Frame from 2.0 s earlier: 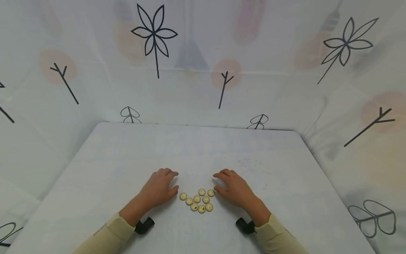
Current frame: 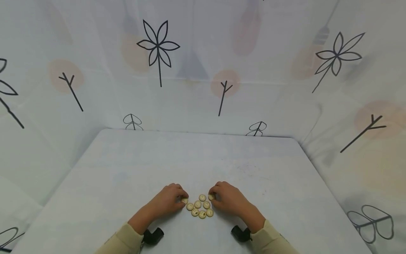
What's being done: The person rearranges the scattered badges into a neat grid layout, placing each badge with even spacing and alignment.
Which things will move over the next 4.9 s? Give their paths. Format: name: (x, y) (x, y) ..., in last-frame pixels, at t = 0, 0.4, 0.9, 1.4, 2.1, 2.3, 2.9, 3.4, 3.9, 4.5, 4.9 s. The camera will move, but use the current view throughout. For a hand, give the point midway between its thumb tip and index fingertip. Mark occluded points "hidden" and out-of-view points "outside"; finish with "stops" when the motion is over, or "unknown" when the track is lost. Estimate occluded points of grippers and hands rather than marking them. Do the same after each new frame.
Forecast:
round cream badge: (211, 198) (212, 194) (216, 189) (222, 183) (230, 176) (234, 175) (241, 170) (245, 167) (249, 167) stops
right hand: (216, 200) (217, 197) (220, 191) (227, 185) (236, 178) (239, 177) (247, 172) (250, 169) (254, 167) (256, 166) (258, 167)

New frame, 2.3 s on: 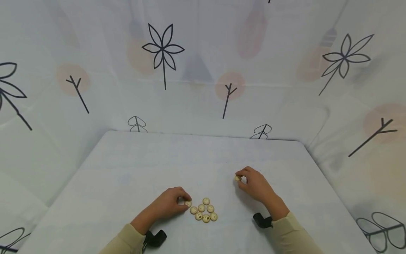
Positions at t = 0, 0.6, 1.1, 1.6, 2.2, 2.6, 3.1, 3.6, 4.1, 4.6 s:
round cream badge: (238, 179) (246, 173) (249, 171) (253, 170) (255, 169) stops
right hand: (243, 180) (251, 176) (255, 172) (259, 170) (261, 169) (263, 171) (263, 171) (263, 171) (258, 171) (249, 173)

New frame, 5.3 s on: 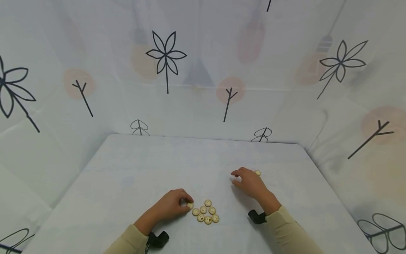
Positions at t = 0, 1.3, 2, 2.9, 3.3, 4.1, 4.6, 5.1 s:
round cream badge: (208, 203) (208, 203) (208, 203) (208, 203) (208, 203) (212, 196) (215, 189) (220, 185)
right hand: (238, 180) (223, 190) (217, 196) (213, 203) (212, 205) (217, 199) (220, 192) (224, 188)

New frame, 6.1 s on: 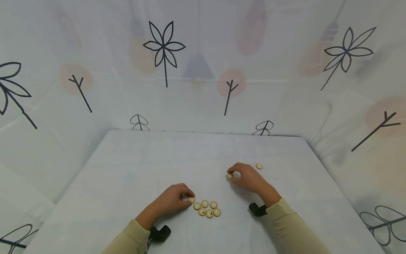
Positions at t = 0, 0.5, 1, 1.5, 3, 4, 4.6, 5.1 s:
round cream badge: (230, 176) (233, 173) (239, 171) (242, 169) (249, 167) stops
right hand: (235, 177) (239, 175) (244, 173) (248, 170) (255, 167) (257, 167) (256, 166) (252, 166)

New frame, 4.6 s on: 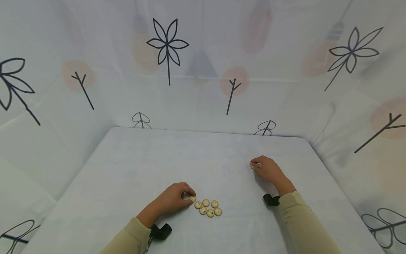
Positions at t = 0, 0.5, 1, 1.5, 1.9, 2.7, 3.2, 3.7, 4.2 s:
right hand: (258, 166) (254, 166) (247, 170) (238, 176) (232, 180) (221, 189) (216, 193) (213, 200) (211, 203)

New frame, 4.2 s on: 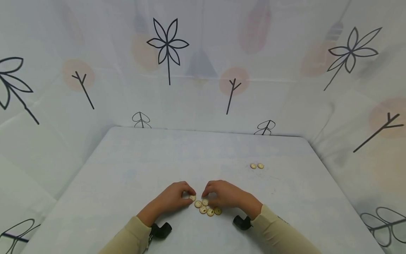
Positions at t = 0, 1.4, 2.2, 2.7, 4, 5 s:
round cream badge: (206, 202) (206, 199) (211, 191) (215, 186) (227, 177) (235, 172)
right hand: (211, 202) (210, 201) (216, 192) (220, 188) (231, 179) (241, 174)

